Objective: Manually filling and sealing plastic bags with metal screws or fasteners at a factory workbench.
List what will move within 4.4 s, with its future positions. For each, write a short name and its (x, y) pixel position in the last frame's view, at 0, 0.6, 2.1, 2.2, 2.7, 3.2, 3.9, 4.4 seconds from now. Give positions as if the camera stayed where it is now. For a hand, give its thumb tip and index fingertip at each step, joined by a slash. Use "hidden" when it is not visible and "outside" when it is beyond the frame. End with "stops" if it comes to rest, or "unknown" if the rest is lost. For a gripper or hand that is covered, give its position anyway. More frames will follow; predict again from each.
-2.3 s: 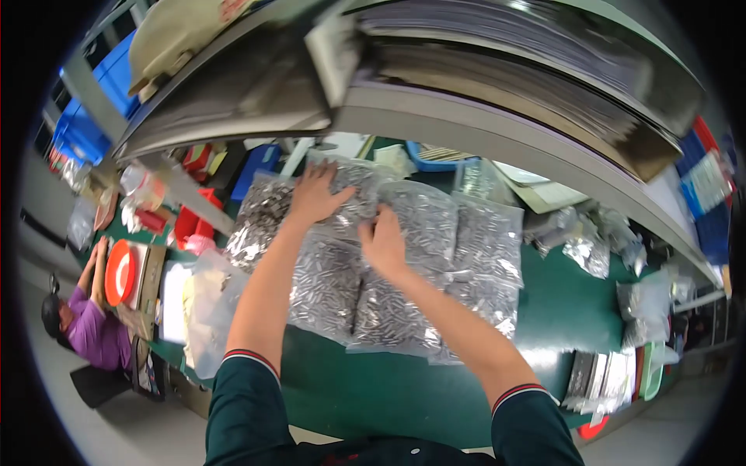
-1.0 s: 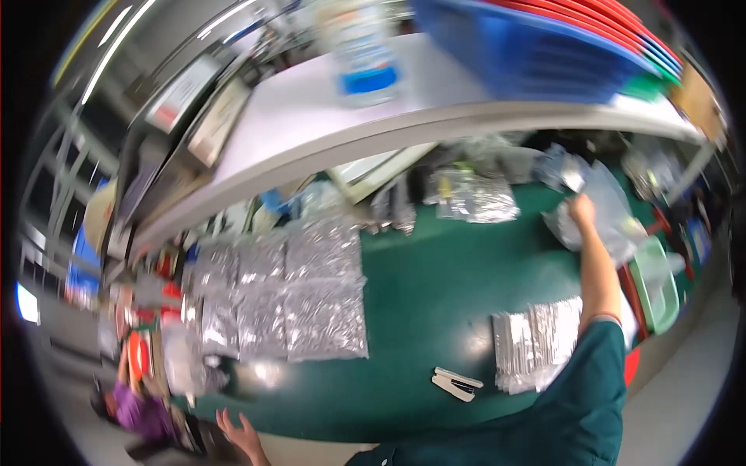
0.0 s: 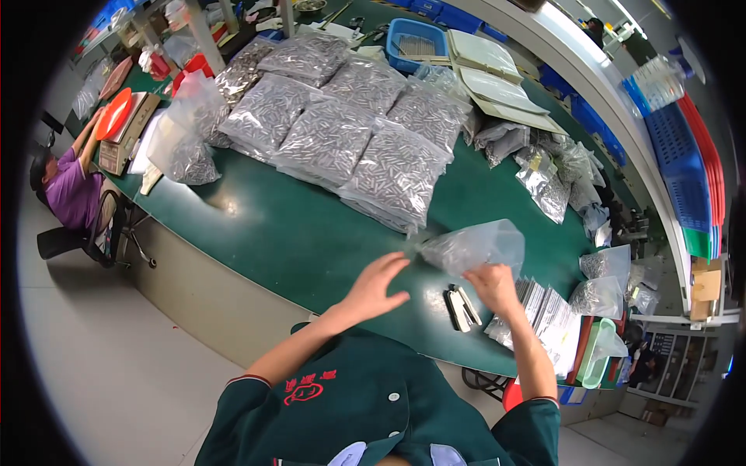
clear plastic bag of metal pins: (469, 249) (313, 266) (318, 302) (320, 294) (345, 268) (356, 268) (354, 278) (351, 288)
left hand: (398, 293)/(400, 263) (326, 315)/(336, 256) (279, 279)/(279, 280) (277, 279)/(280, 280) (308, 305)/(318, 279) (315, 303)/(319, 284) (320, 302)/(323, 283) (312, 293)/(315, 286)
right hand: (464, 275)/(469, 280) (325, 314)/(328, 308) (396, 338)/(404, 339) (396, 338)/(404, 338) (383, 337)/(391, 308) (373, 331)/(383, 310) (375, 327)/(387, 309) (382, 326)/(384, 315)

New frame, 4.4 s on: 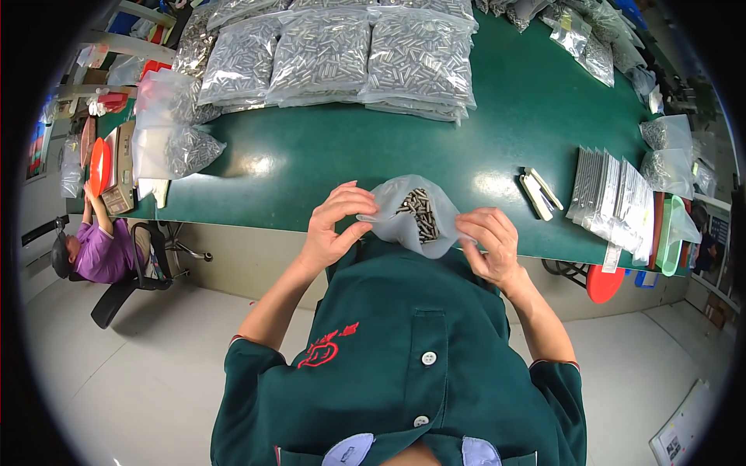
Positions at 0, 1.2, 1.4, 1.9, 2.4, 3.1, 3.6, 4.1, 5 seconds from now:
clear plastic bag of metal pins: (415, 214) (419, 198) stops
left hand: (368, 224)/(369, 214) (356, 169)/(361, 174) (361, 164)/(366, 173) (362, 168)/(366, 177) (365, 168)/(368, 175) (352, 174)/(352, 172) (360, 173)/(367, 166) (319, 155)/(318, 152) (358, 176)/(364, 168)
right hand: (461, 237)/(461, 224) (481, 187)/(471, 193) (466, 180)/(460, 192) (460, 181)/(455, 193) (461, 181)/(455, 190) (467, 183)/(467, 182) (461, 192)/(460, 182) (472, 193)/(474, 188) (469, 191)/(471, 187)

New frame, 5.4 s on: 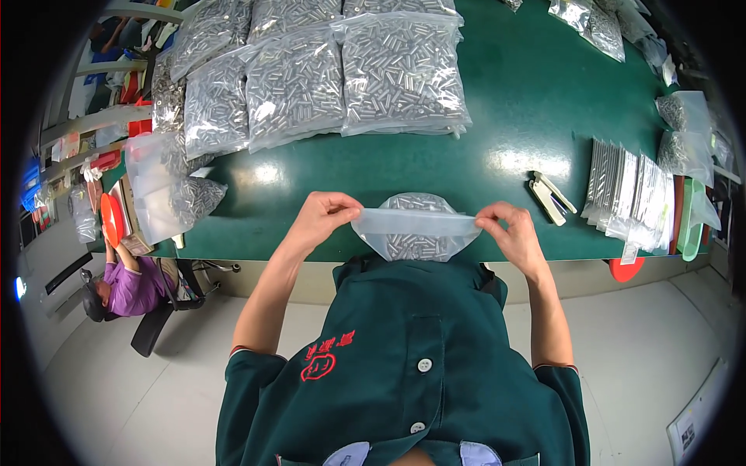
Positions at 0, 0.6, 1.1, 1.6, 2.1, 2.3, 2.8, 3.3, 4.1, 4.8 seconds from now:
left hand: (355, 213)/(357, 213) (363, 201)/(368, 199) (363, 202)/(364, 197) (357, 213)/(364, 204) (352, 206)/(358, 195) (349, 209)/(357, 203) (360, 215)/(366, 213) (353, 214)/(356, 208) (361, 216)/(364, 211) (361, 212)/(363, 210)
right hand: (477, 217)/(478, 214) (464, 207)/(461, 208) (464, 206)/(461, 202) (474, 209)/(467, 206) (475, 218)/(471, 206) (479, 218)/(475, 211) (472, 219)/(469, 222) (472, 219)/(472, 225) (475, 221)/(475, 228) (473, 216)/(471, 218)

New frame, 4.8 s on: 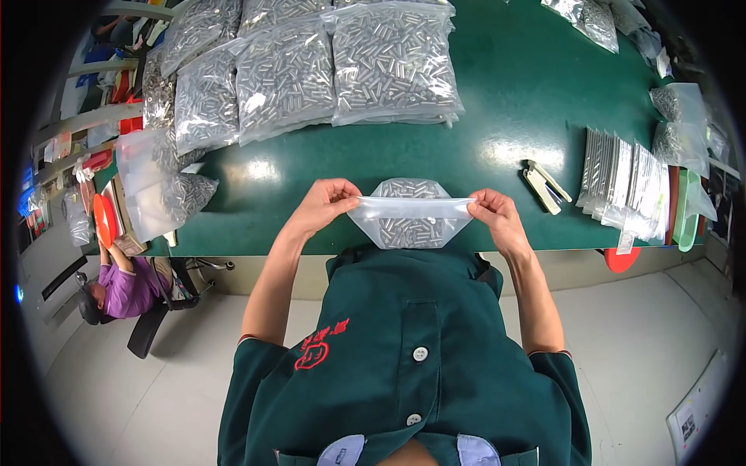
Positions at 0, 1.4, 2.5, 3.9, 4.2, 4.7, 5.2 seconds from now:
cream stapler: (544, 186) (544, 186) (534, 170) (487, 179) (483, 170) stops
left hand: (353, 202)/(356, 200) (418, 194)/(407, 194) (436, 198)/(431, 195) (445, 201)/(447, 196) (442, 198)/(443, 190) (467, 225)/(451, 193) (460, 213)/(447, 194)
right hand: (467, 204)/(465, 207) (461, 184)/(455, 198) (537, 167)/(529, 153) (481, 159)/(477, 167) (477, 145)/(473, 154) stops

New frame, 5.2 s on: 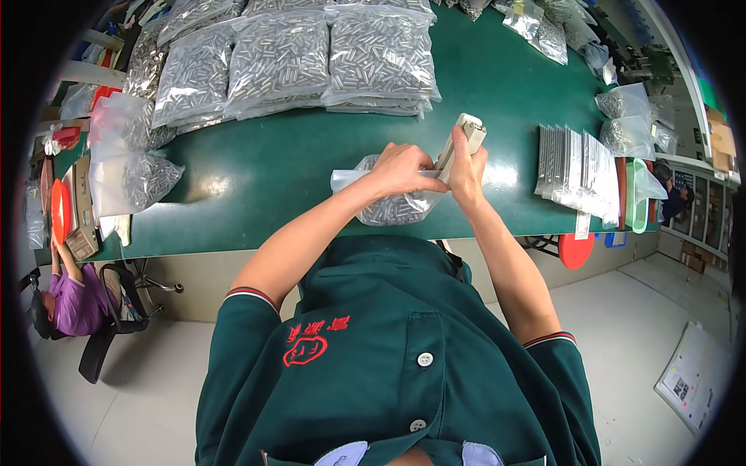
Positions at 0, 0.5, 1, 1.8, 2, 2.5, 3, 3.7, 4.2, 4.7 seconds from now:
clear plastic bag of metal pins: (392, 199) (393, 197) (391, 200) (390, 202) (387, 197) (382, 197) (373, 198) (378, 203) (367, 198) (381, 197)
cream stapler: (460, 148) (458, 149) (435, 148) (434, 146) (433, 151) (401, 145) (386, 145) (389, 143) (379, 143) (342, 148)
left hand: (436, 192)/(420, 178) (400, 179)/(395, 176) (402, 180)/(398, 178) (413, 195)/(402, 175) (388, 183)/(383, 174) (368, 177)/(367, 166) (356, 177)/(356, 152) (372, 193)/(360, 173) (337, 175)/(333, 174) (333, 183)/(330, 176)
right hand: (453, 129)/(446, 141) (453, 128)/(447, 139) (424, 127)/(422, 139) (427, 125)/(423, 135) (429, 126)/(424, 137) (391, 122)/(391, 133) (379, 122)/(379, 134) (384, 119)/(381, 132) (372, 120)/(371, 131) (340, 121)/(340, 138)

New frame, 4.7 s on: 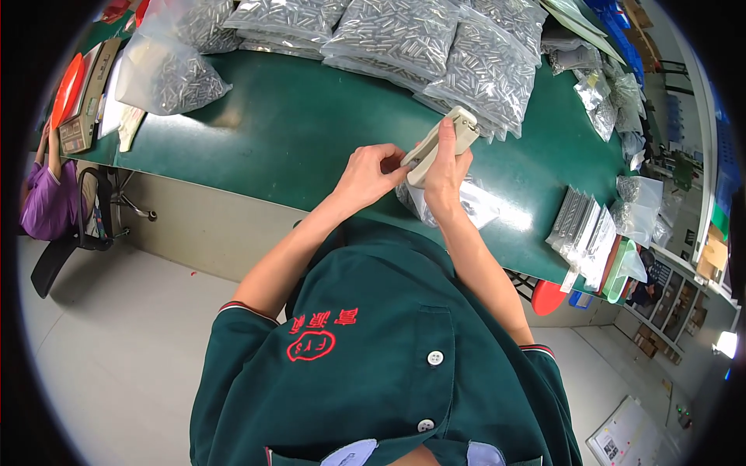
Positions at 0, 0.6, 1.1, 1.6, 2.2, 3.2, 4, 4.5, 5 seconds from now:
clear plastic bag of metal pins: (443, 203) (447, 202) (446, 197) (435, 199) (424, 197) (467, 45) outside stops
cream stapler: (439, 146) (439, 139) (531, 199) (528, 217) stops
left hand: (402, 171)/(398, 163) (417, 186)/(402, 165) (420, 228)/(415, 160) (417, 234)/(423, 154) (431, 183)/(409, 177) (459, 61)/(403, 11) outside outside outside
right hand: (446, 120)/(431, 134) (447, 114)/(432, 127) (516, 196)/(532, 205) (433, 237)/(467, 175) (444, 191)/(436, 197) (503, 57)/(491, 83) outside (499, 127)/(515, 112) (624, 229)/(629, 230)

